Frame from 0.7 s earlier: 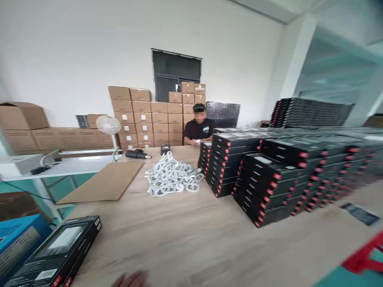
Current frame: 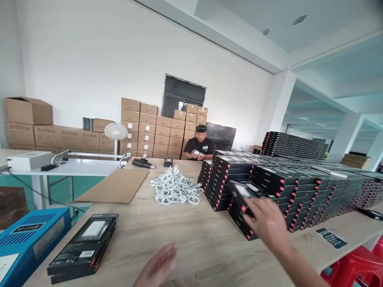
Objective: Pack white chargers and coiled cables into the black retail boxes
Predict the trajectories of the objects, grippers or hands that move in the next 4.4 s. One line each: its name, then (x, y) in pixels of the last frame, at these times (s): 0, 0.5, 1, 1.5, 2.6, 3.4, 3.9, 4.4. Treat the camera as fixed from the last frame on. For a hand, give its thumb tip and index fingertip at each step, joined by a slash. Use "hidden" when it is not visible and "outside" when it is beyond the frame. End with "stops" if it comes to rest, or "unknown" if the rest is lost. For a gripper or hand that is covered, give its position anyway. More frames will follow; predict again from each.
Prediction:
black retail box with window: (248, 197) (159, 251) (168, 224) (157, 230) (153, 232) (139, 233) stops
right hand: (243, 212)/(240, 201) (168, 227)/(165, 220) (174, 221)/(173, 214) (175, 227)/(171, 215) (172, 225)/(171, 228) (188, 213)/(187, 220) (194, 207)/(192, 209) (197, 203)/(195, 212)

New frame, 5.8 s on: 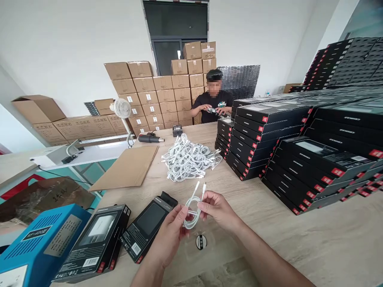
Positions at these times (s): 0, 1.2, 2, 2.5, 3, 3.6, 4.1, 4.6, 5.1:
coiled white cable: (192, 213) (193, 207) (185, 208) (184, 207) (184, 208) (185, 214) (187, 216) (190, 213) (205, 233)
left hand: (188, 206)/(190, 216) (192, 210)/(195, 225) (191, 207)/(190, 212) (187, 204)/(188, 209) (189, 204)/(190, 212) (190, 209)/(187, 220) (192, 210)/(191, 221) (196, 210)/(195, 220) (190, 241)/(176, 250)
right hand: (197, 203)/(202, 206) (198, 198)/(199, 206) (194, 200)/(195, 198) (193, 206)/(195, 217) (194, 210)/(195, 222) (194, 210)/(193, 219) (192, 208)/(186, 206) (196, 200)/(195, 194) (207, 215)/(207, 220)

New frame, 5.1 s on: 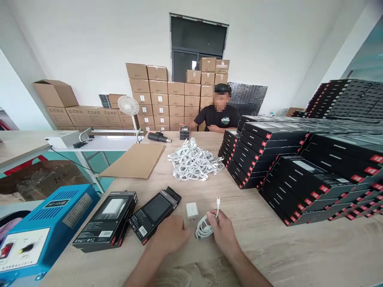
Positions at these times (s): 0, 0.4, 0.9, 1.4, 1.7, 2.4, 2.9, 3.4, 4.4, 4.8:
clear plastic tray with white charger: (197, 219) (203, 203) (197, 202) (196, 206) (191, 205) (187, 208) (186, 208) (187, 209) (189, 211) (186, 210)
coiled white cable: (205, 226) (207, 213) (202, 212) (199, 218) (194, 217) (192, 221) (191, 220) (192, 221) (192, 224) (189, 224)
left hand: (191, 230)/(180, 234) (198, 206)/(195, 203) (197, 208)/(188, 210) (196, 212)/(184, 214) (190, 213)/(181, 211) (189, 209)/(187, 194) (189, 207)/(184, 193) (188, 207)/(187, 194) (192, 212)/(190, 199) (186, 213)/(185, 196)
right hand: (209, 210)/(207, 216) (212, 201)/(207, 201) (213, 203)/(207, 193) (201, 213)/(203, 200) (197, 214)/(196, 201) (202, 205)/(202, 200) (197, 202)/(195, 198) (198, 200)/(197, 198) (200, 204)/(192, 200) (198, 203)/(189, 194)

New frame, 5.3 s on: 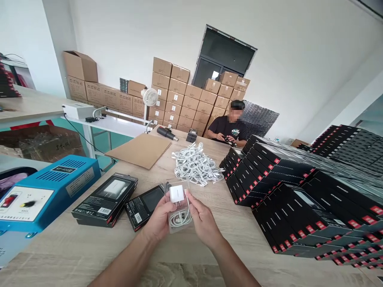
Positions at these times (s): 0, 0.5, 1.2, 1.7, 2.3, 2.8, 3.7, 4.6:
black retail box with window: (147, 205) (147, 205) (147, 205) (147, 205) (167, 205) (173, 200) (178, 198) (179, 202)
clear plastic tray with white charger: (178, 206) (178, 204) (187, 198) (192, 205) (209, 190) (214, 191) stops
coiled white cable: (180, 218) (180, 215) (188, 210) (191, 218) (203, 193) (208, 195) (211, 194) (209, 192)
left hand: (180, 207)/(181, 191) (180, 209)/(181, 194) (189, 204)/(178, 184) (192, 210)/(189, 189) (166, 215)/(176, 192) (173, 208)/(182, 181) (177, 208)/(185, 183) (178, 212)/(183, 182)
right hand: (191, 203)/(186, 190) (189, 204)/(186, 189) (194, 214)/(192, 213) (201, 199)/(197, 193) (220, 191)/(220, 189) (220, 192)/(219, 187) (222, 192)/(224, 188) (219, 194)/(221, 192)

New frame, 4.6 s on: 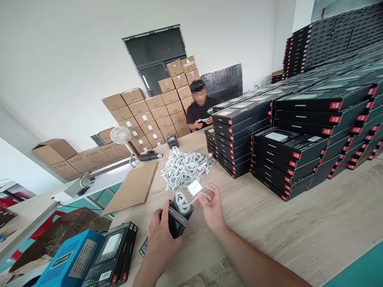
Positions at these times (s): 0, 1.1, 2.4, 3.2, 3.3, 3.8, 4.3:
black retail box with window: (168, 226) (155, 232) (153, 284) (154, 243) (155, 237) (168, 238) (165, 249)
clear plastic tray with white charger: (189, 195) (218, 257) (169, 231) (158, 227) (154, 228) hidden hidden
coiled white cable: (183, 202) (218, 259) (162, 241) hidden hidden hidden hidden
left hand: (176, 232)/(168, 202) (162, 245)/(161, 208) (164, 280)/(166, 237) (169, 242)/(158, 212) (171, 236)/(155, 210) (183, 236)/(161, 206) (181, 260)/(161, 206)
right hand: (199, 192)/(208, 185) (182, 232)/(176, 223) (177, 220)/(187, 208) (171, 214)/(173, 199) (171, 215)/(165, 209) (170, 218)/(168, 208) (165, 230)/(166, 213)

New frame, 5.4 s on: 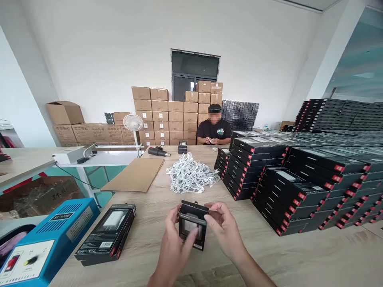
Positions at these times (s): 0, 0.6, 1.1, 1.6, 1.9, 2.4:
clear plastic tray with white charger: (191, 228) (197, 228) (198, 230) (197, 231) (197, 230) (197, 216)
left hand: (193, 228)/(179, 208) (186, 217)/(186, 212) (186, 213)/(192, 212) (187, 218)/(191, 212) (188, 214)/(193, 215) (193, 234)/(183, 205)
right hand: (206, 217)/(210, 213) (208, 219)/(213, 217) (209, 218)/(204, 216) (208, 220)/(204, 216) (208, 218)/(204, 217) (211, 208)/(208, 202)

